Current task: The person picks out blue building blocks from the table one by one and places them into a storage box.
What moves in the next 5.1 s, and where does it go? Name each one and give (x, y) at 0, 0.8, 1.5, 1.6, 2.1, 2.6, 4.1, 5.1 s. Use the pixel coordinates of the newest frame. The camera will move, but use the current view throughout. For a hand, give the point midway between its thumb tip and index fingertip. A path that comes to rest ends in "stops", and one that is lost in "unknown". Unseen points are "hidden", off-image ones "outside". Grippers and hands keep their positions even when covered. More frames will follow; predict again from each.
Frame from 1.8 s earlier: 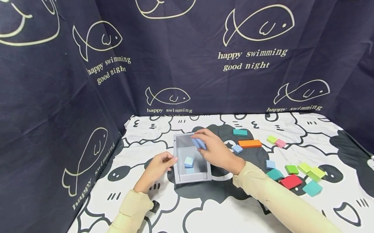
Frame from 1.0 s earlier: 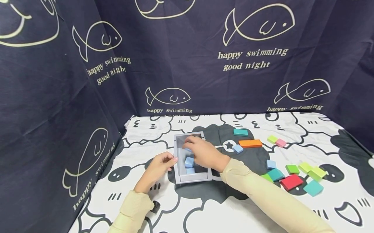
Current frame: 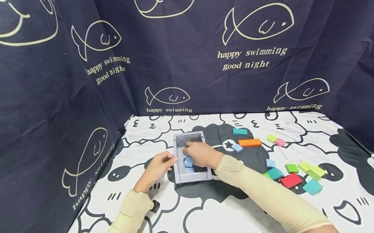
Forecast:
right hand: (193, 157) (193, 160) (193, 160) (193, 160) (192, 160) (192, 157) (224, 139) (262, 150)

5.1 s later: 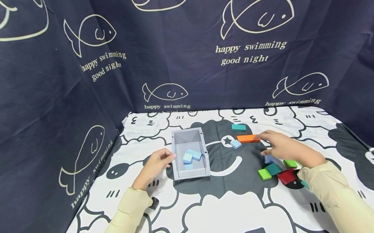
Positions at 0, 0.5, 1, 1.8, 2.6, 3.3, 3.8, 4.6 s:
small light blue block: (269, 159) (269, 159) (268, 159) (269, 159) (269, 159) (266, 153) (258, 146) (242, 138)
right hand: (261, 146) (266, 155) (267, 163) (268, 161) (268, 161) (265, 155) (257, 148) (242, 138)

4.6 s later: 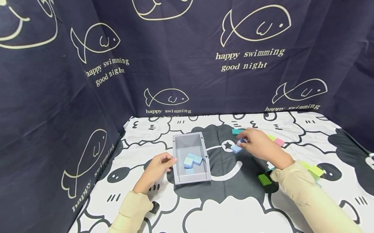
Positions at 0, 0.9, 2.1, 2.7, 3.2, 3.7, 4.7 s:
small light blue block: (241, 142) (214, 143) (194, 162) (192, 167) hidden hidden hidden
right hand: (242, 142) (213, 143) (197, 164) (197, 168) stops

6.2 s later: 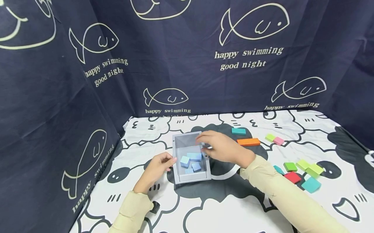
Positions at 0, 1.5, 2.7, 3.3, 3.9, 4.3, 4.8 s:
right hand: (202, 147) (232, 144) (238, 148) stops

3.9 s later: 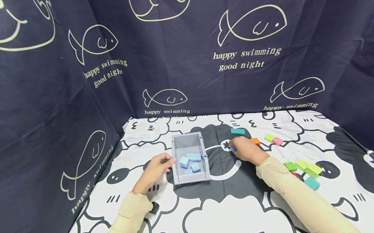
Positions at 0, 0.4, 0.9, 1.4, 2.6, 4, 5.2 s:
small light blue block: (233, 149) (233, 149) (231, 149) (226, 146) (208, 138) (189, 161) hidden
right hand: (237, 149) (237, 149) (235, 150) (230, 147) (207, 139) (191, 164) (189, 165)

